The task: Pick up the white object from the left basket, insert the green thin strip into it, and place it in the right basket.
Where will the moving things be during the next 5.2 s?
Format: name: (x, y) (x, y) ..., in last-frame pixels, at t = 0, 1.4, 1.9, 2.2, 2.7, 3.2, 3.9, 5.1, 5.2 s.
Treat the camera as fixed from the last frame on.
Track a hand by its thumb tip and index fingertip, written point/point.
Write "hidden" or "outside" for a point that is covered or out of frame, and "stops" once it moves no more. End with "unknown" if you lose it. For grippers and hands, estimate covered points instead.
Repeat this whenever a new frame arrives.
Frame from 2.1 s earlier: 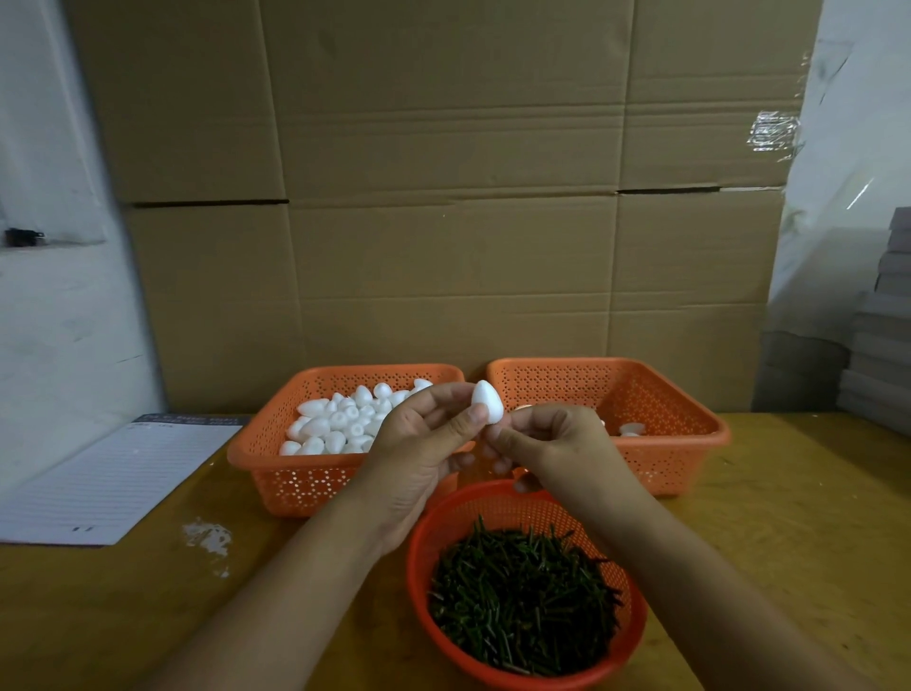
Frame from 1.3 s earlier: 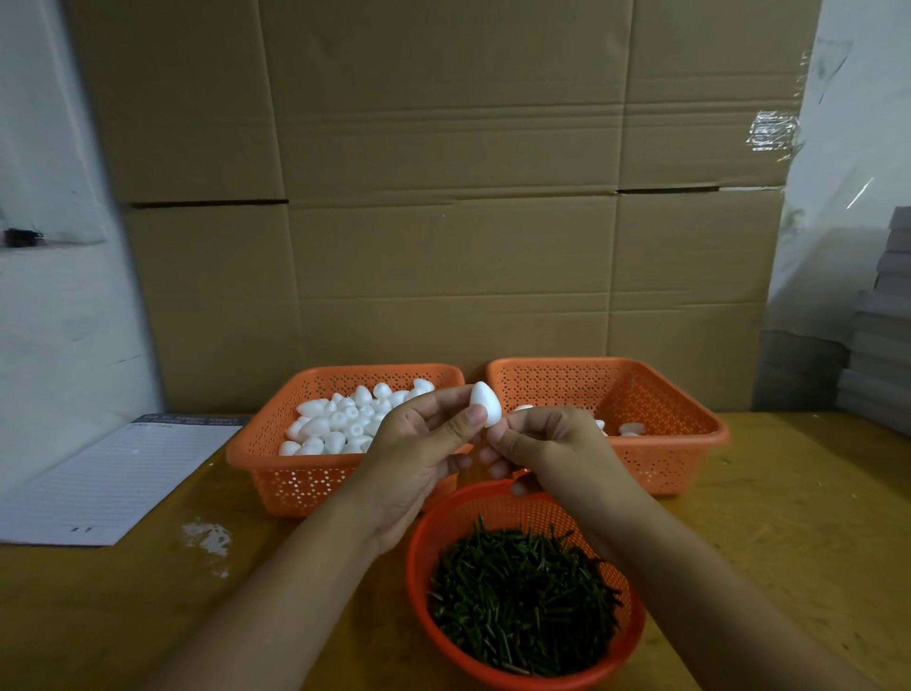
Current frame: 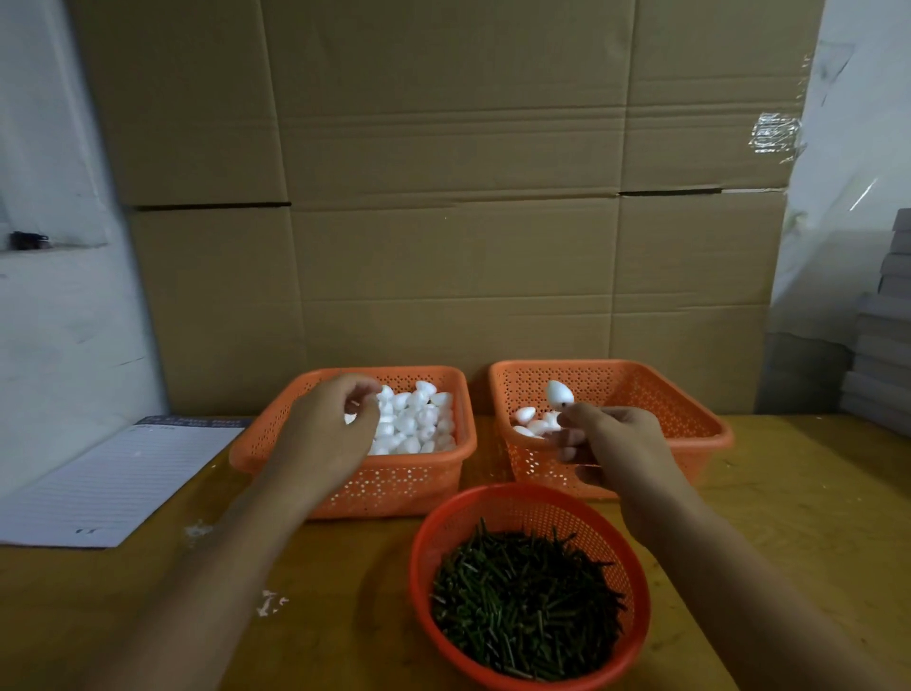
white foam egg-shaped bud: hidden hidden hidden hidden (401, 367) (445, 394) (437, 392) (452, 408) (452, 412)
thin green stem: hidden hidden hidden hidden hidden hidden (483, 521) (498, 500) (499, 497)
left hand: (372, 393)/(388, 391) (373, 454)/(382, 443) (382, 451)/(390, 455) (372, 447)/(391, 424) (408, 372)/(406, 343) (448, 403)/(449, 381) (457, 406)/(453, 382) (471, 429)/(457, 395) (471, 436)/(452, 398)
right hand: (567, 412)/(555, 422) (490, 496)/(474, 507) (488, 496)/(472, 503) (484, 497)/(470, 505) (486, 563)/(465, 529) (510, 539)/(480, 530) (509, 501)/(478, 499) (493, 507)/(481, 505) (495, 502)/(486, 498)

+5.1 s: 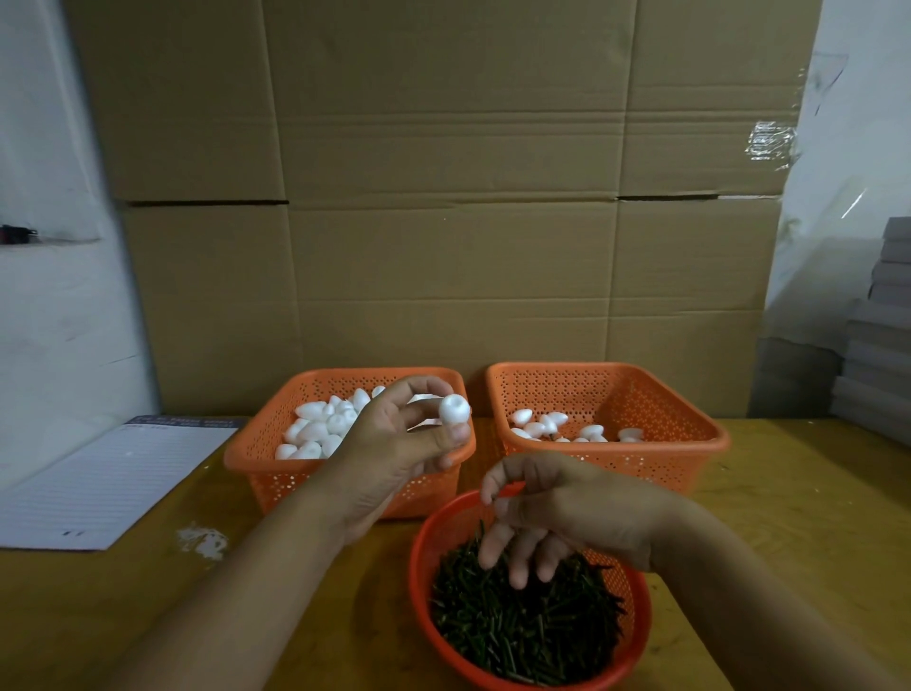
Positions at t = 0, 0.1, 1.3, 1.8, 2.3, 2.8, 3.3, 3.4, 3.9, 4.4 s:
white foam egg-shaped bud: (454, 410) (453, 415) (453, 401) (452, 398) (448, 392) (448, 398) (443, 392) (449, 397) (456, 401) (461, 404)
thin green stem: (500, 503) (500, 500) (487, 524) (486, 528) (487, 522) (485, 521) (485, 494) (488, 480) (503, 440) (490, 421)
left hand: (473, 432)/(458, 397) (472, 439)/(454, 401) (459, 392)/(463, 396) (457, 417)/(450, 383) (447, 392)/(463, 377) (450, 402)/(458, 384) (436, 380)/(463, 389) (442, 383)/(463, 393) (452, 386)/(464, 388) (466, 406)/(475, 394)
right hand: (494, 510)/(483, 508) (497, 505)/(488, 502) (483, 525)/(483, 527) (491, 522)/(486, 522) (503, 518)/(480, 523) (498, 518)/(480, 520) (494, 503)/(477, 484) (497, 494)/(481, 469) (508, 450)/(493, 444) (499, 429)/(495, 441)

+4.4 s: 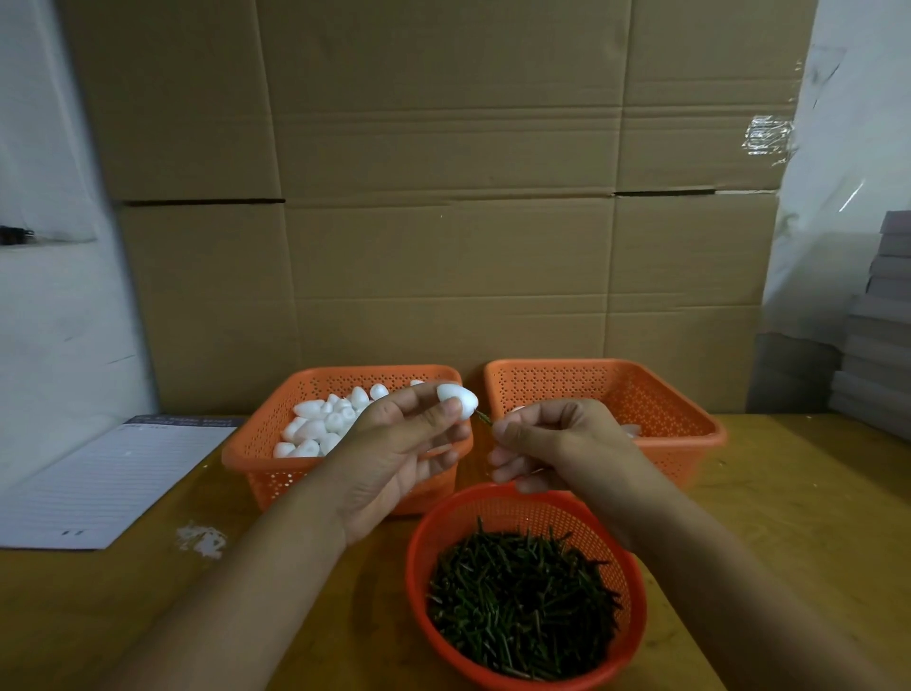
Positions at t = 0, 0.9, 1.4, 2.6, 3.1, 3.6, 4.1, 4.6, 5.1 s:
white foam egg-shaped bud: (457, 400) (475, 410) (476, 410) (472, 408) stops
left hand: (461, 403)/(471, 390) (480, 416)/(487, 401) (483, 415)/(493, 404) (473, 413)/(484, 395) (478, 413)/(471, 391) (473, 411)/(476, 397) (471, 416)/(482, 395) (470, 414)/(483, 394) (475, 409)/(484, 380)
right hand: (494, 425)/(491, 437) (494, 425)/(489, 440) (489, 429)/(482, 436) (495, 416)/(479, 435) (501, 423)/(491, 436) (497, 424)/(485, 441) (493, 426)/(478, 450) stops

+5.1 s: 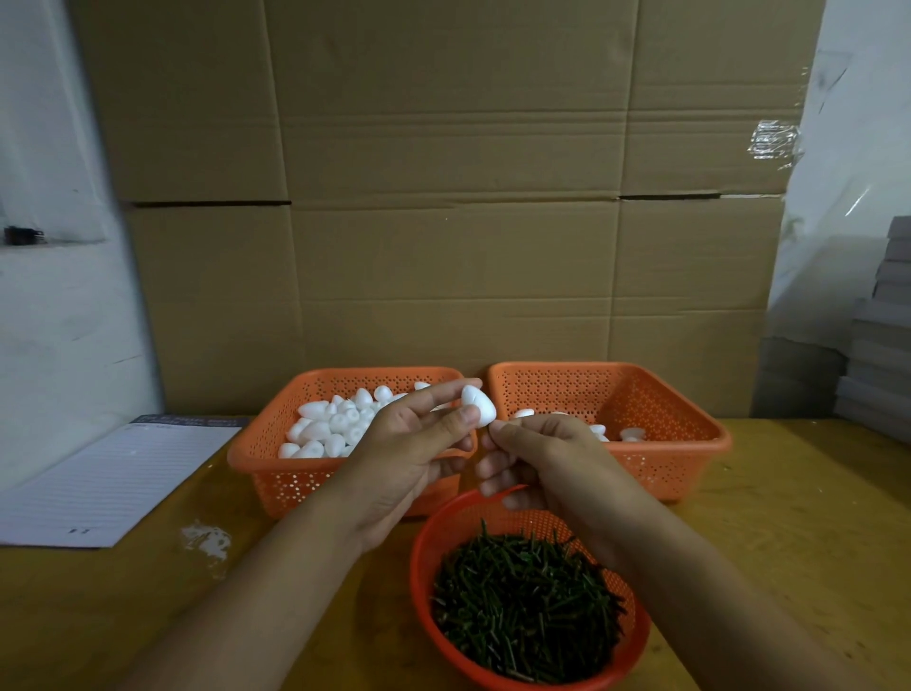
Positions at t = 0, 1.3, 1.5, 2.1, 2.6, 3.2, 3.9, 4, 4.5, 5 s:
white foam egg-shaped bud: (478, 405) (481, 400) (480, 398) (488, 388) (527, 367) (585, 398) hidden hidden hidden hidden
thin green stem: (488, 426) (486, 426) (486, 423) (492, 415) (525, 392) (586, 409) hidden hidden hidden hidden
left hand: (480, 412)/(489, 383) (477, 412)/(487, 383) (479, 410)/(492, 385) (465, 391)/(476, 366) (394, 376)/(412, 362) (369, 417)/(366, 442) (376, 423)/(385, 438) (386, 423)/(395, 425) (415, 443)/(423, 425) (418, 449)/(433, 444)
right hand: (488, 422)/(477, 450) (482, 429)/(467, 445) (482, 429)/(471, 440) (488, 417)/(474, 423) (518, 401)/(499, 395) (579, 412)/(565, 417) (491, 506)/(476, 511) (477, 538)/(464, 543) (472, 544)/(458, 550) (471, 544)/(457, 551)

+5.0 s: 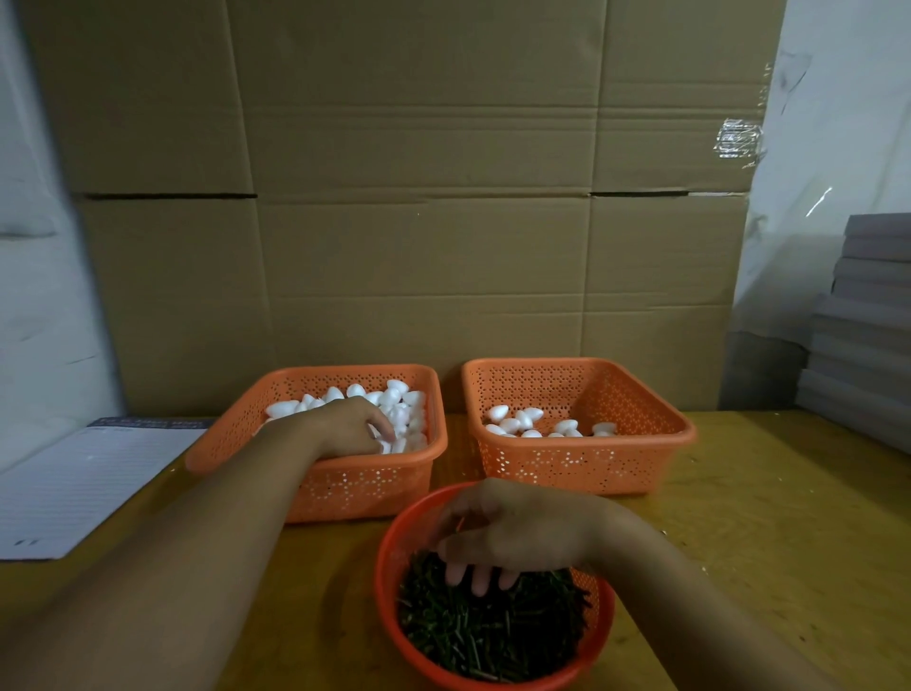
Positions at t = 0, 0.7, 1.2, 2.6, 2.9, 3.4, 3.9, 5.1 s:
white foam egg-shaped bud: hidden (376, 386) (378, 380) (397, 398) (403, 409) (398, 405) (404, 411) (415, 406)
left hand: (389, 448)/(404, 443) (378, 394)/(388, 368) (377, 391)/(385, 352) (397, 403)/(416, 383) (411, 424)/(427, 390) (394, 386)/(417, 374) (415, 436)/(425, 392) (426, 412)/(438, 379)
right hand: (437, 543)/(423, 551) (451, 575)/(431, 545) (464, 571)/(435, 559) (468, 518)/(443, 515) (469, 516)/(442, 513) (469, 521)/(440, 513) (471, 521)/(439, 501) (468, 519)/(435, 508)

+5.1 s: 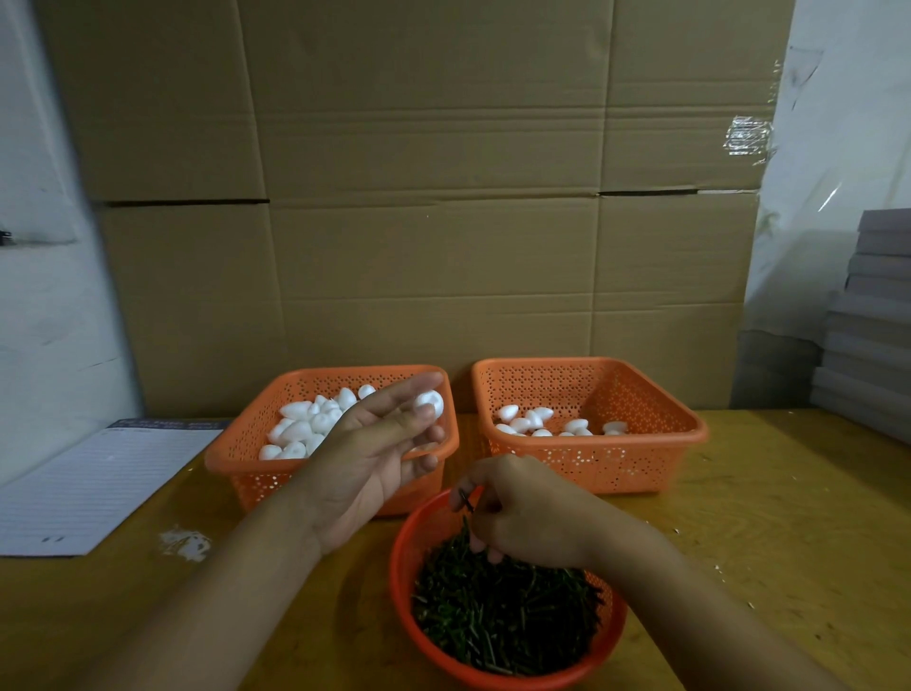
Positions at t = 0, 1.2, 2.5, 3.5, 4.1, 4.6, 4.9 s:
white foam egg-shaped bud: (428, 405) (432, 415) (440, 420) (449, 426) (450, 431) (454, 415) (457, 412)
thin green stem: (465, 503) (467, 459) (481, 416) (474, 418) (471, 425) hidden hidden
left hand: (439, 411)/(450, 378) (439, 419)/(442, 400) (444, 434)/(447, 401) (462, 435)/(461, 408) (463, 444)/(465, 416) (464, 426)/(452, 389) (463, 422)/(459, 396)
right hand: (481, 517)/(449, 506) (465, 476)/(450, 458) (493, 406)/(490, 413) (487, 408)/(479, 413) (477, 417)/(465, 427) (456, 443)/(448, 455) (456, 435)/(452, 455)

